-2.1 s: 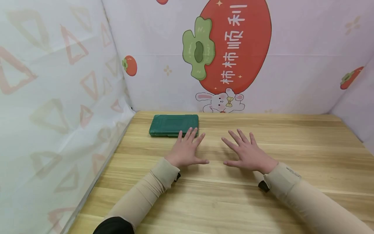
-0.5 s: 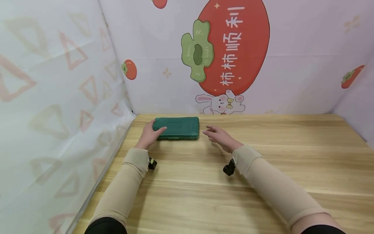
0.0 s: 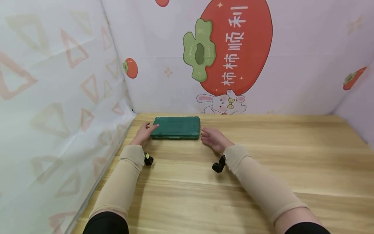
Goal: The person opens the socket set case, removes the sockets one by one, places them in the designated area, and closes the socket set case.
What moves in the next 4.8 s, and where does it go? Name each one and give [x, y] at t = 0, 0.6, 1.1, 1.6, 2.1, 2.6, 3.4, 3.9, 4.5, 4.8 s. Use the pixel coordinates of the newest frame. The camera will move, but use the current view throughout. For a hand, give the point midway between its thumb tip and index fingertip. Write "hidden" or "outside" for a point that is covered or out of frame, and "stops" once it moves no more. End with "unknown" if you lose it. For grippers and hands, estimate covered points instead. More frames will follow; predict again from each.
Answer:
green socket set case: [176, 127] [176, 128] [184, 130] [196, 133] [212, 138] [224, 140] [230, 141] stops
left hand: [153, 124] [153, 126] [162, 131] [172, 133] [189, 139] [199, 144] [210, 136] [220, 143] [221, 139] [221, 139]
right hand: [203, 130] [200, 132] [209, 134] [222, 138] [241, 143] [254, 145] [266, 153] [245, 158] [241, 155] [239, 153]

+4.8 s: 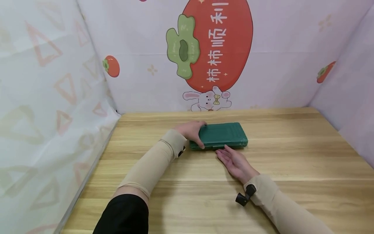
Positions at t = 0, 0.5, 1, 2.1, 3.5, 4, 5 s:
left hand: [207, 136] [207, 136] [206, 136] [199, 133] [189, 111] [190, 119] [194, 121]
right hand: [225, 148] [224, 147] [222, 148] [233, 140] [246, 145] [246, 148] [239, 148]

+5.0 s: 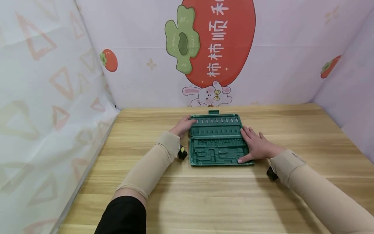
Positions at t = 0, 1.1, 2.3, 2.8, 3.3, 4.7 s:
left hand: [193, 117] [192, 115] [193, 118] [193, 118] [193, 118] [185, 121]

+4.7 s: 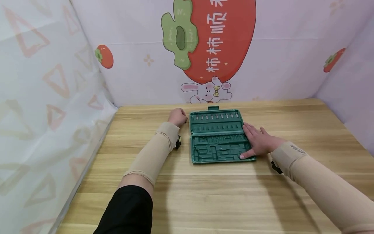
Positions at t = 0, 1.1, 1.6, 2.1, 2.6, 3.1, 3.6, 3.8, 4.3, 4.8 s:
small silver socket: [198, 118] [198, 118] [198, 118] [198, 117] [197, 116] [192, 114] [183, 116] [181, 118] [182, 121] [183, 121]
left hand: [184, 119] [186, 113] [198, 110] [199, 112] [198, 115] [191, 110] [183, 112] [182, 116] [182, 120] [180, 119]

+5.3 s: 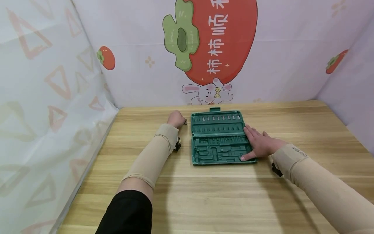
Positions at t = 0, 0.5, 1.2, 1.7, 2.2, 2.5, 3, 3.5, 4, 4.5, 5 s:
small silver socket: [203, 119] [203, 119] [203, 119] [203, 119] [203, 119] [203, 119] [203, 119] [203, 119] [203, 118] [200, 113] [182, 115]
left hand: [182, 121] [182, 121] [186, 120] [186, 121] [185, 121] [185, 121] [194, 109] [205, 114] [205, 115] [200, 111] [182, 111]

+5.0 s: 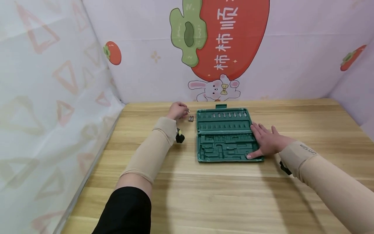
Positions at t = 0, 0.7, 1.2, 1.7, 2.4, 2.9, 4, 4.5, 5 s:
small silver socket: [188, 112] [184, 116] [184, 118] [186, 119] [187, 120] [187, 119] [187, 119] [187, 119] hidden
small silver socket: [214, 116] [214, 116] [214, 116] [214, 116] [214, 116] [214, 116] [215, 116] [215, 115] [210, 108]
left hand: [188, 108] [184, 112] [185, 115] [183, 116] [184, 117] [189, 110] [216, 113] [215, 114] [210, 103]

